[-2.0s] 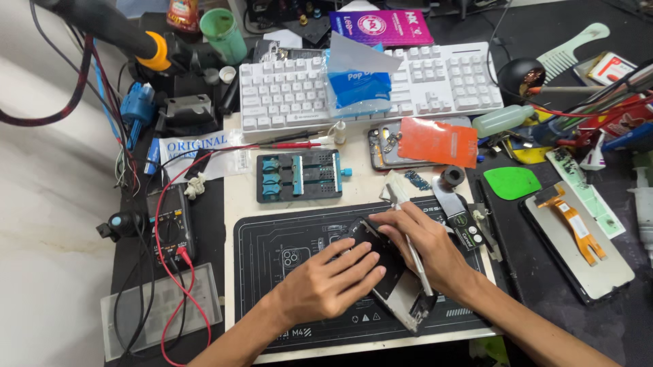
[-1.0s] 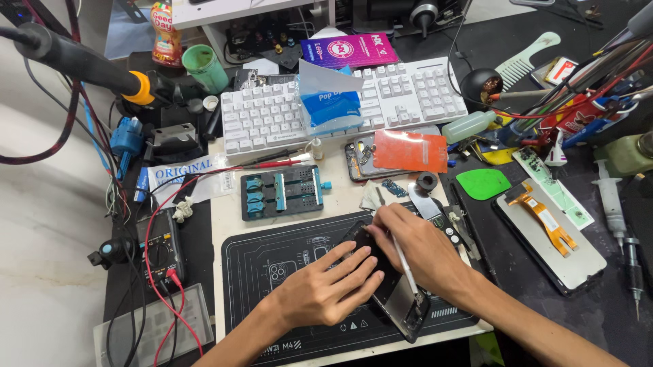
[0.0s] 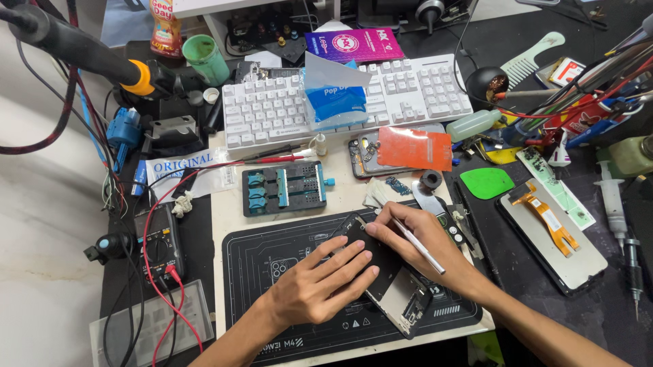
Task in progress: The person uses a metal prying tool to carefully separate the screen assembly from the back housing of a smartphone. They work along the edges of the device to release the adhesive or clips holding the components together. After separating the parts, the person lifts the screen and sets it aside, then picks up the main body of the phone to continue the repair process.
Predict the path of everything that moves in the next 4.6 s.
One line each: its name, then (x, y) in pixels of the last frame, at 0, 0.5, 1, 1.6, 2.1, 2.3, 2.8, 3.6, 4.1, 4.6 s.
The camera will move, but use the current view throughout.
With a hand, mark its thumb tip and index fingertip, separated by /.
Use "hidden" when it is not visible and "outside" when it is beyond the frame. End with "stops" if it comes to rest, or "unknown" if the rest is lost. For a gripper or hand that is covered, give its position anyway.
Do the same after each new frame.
black smartphone frame: (387, 277) (387, 290) (388, 288) (385, 280) (372, 241) (357, 225) (362, 226) (361, 287) (359, 290) (358, 292)
silver pen-shaped prying tool: (416, 244) (441, 232) (434, 243) (406, 260) (446, 224) (440, 242) (439, 256) (447, 281) (415, 303) (405, 306)
left hand: (359, 282)/(374, 270) (360, 289)/(371, 280) (365, 288)/(374, 280) (361, 283)/(375, 270) (352, 260)/(353, 252) (342, 244)/(347, 235) (347, 246)/(348, 238) (339, 296)/(344, 284) (340, 299)/(349, 277) (338, 301)/(348, 280)
right hand: (371, 230)/(381, 236) (394, 229)/(390, 242) (382, 247)/(387, 247) (379, 246)/(386, 238) (402, 200)/(393, 222) (393, 215)/(363, 219) (381, 255)/(389, 251) (409, 259)/(403, 245) (376, 290)/(379, 275) (369, 294)/(372, 277)

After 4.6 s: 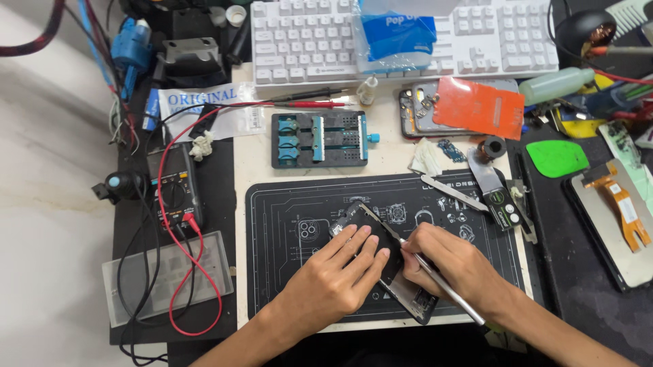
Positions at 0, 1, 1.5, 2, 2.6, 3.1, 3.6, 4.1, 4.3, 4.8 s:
black smartphone frame: (392, 264) (392, 262) (406, 267) stops
silver pen-shaped prying tool: (444, 285) (439, 276) (455, 281) (464, 289) (471, 292) (481, 278) (496, 266) (501, 260) (482, 280) (467, 280)
left hand: (368, 270)/(382, 250) (370, 271)/(383, 249) (382, 273)/(399, 255) (381, 274)/(401, 254) (382, 273)/(400, 253) (381, 276)/(401, 251) (383, 272)/(403, 253) stops
right hand: (403, 266)/(409, 249) (399, 257)/(408, 243) (415, 264)/(426, 248) (421, 265)/(429, 251) (423, 266)/(433, 253) (435, 254)/(438, 246) (453, 256)/(457, 245) (457, 251)/(463, 243) (435, 258)/(440, 247) (425, 257)/(433, 246)

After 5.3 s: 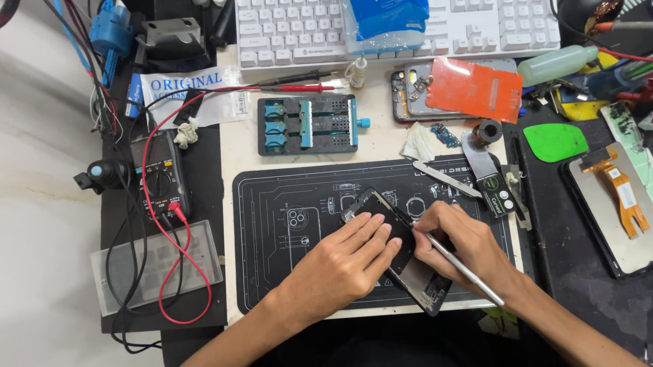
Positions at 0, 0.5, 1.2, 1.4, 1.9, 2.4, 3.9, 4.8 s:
silver pen-shaped prying tool: (459, 265) (456, 264) (454, 262) (446, 254) (442, 247) (451, 253) (449, 249) (445, 256)
right hand: (413, 242)/(423, 229) (409, 242)/(419, 227) (410, 239)/(420, 229) (407, 233)/(415, 221) (404, 231)/(413, 218) (408, 232)/(417, 221) (411, 230)/(417, 220) (409, 235)/(416, 228)

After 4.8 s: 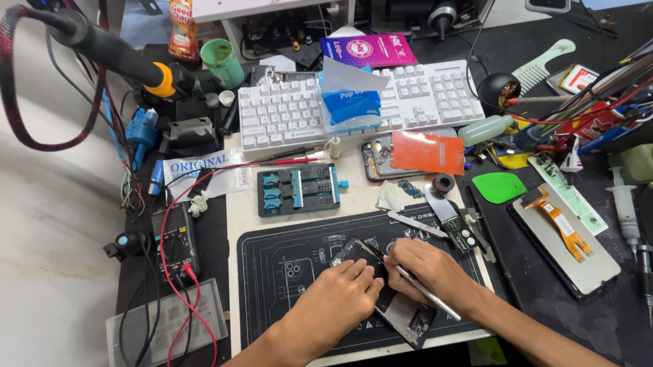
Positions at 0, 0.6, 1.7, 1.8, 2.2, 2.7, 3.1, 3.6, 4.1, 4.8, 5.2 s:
silver pen-shaped prying tool: (423, 290) (430, 290) (421, 290) (422, 289) (428, 289) (434, 282) (461, 270) (465, 292) (459, 290) (451, 306) (441, 301)
left hand: (360, 300)/(374, 279) (357, 298)/(372, 275) (360, 299)/(374, 277) (359, 300)/(372, 278) (359, 300)/(373, 276) (356, 301)/(373, 278) (357, 299)/(376, 276) (359, 298)/(380, 274) (365, 296)/(382, 272) (363, 288)/(379, 267) (362, 289)/(379, 268)
right hand: (391, 275)/(395, 266) (394, 275)/(397, 262) (385, 273)/(391, 261) (385, 274)/(391, 260) (390, 275)/(398, 264) (402, 260)/(403, 248) (429, 243)/(418, 241) (428, 258)/(412, 253) (418, 270)/(424, 261) (410, 284)/(418, 274) (404, 279)/(411, 267)

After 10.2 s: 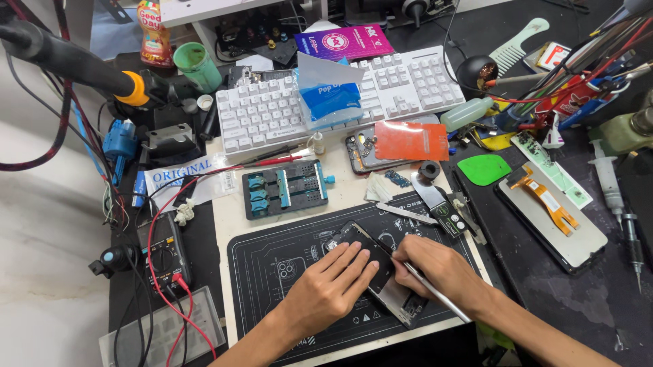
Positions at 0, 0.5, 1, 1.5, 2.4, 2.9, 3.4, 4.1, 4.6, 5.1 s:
silver pen-shaped prying tool: (433, 288) (434, 289) (436, 289) (436, 289) (436, 290) (433, 288) (423, 280) (406, 262) (406, 263) (413, 268)
right hand: (396, 271)/(405, 260) (397, 273)/(405, 262) (398, 273)/(406, 261) (398, 272)/(406, 261) (397, 272)/(406, 263) (396, 272)/(402, 259) (387, 262)/(396, 251) (372, 248)/(379, 236) (374, 251)/(382, 239) (379, 255)/(386, 245)

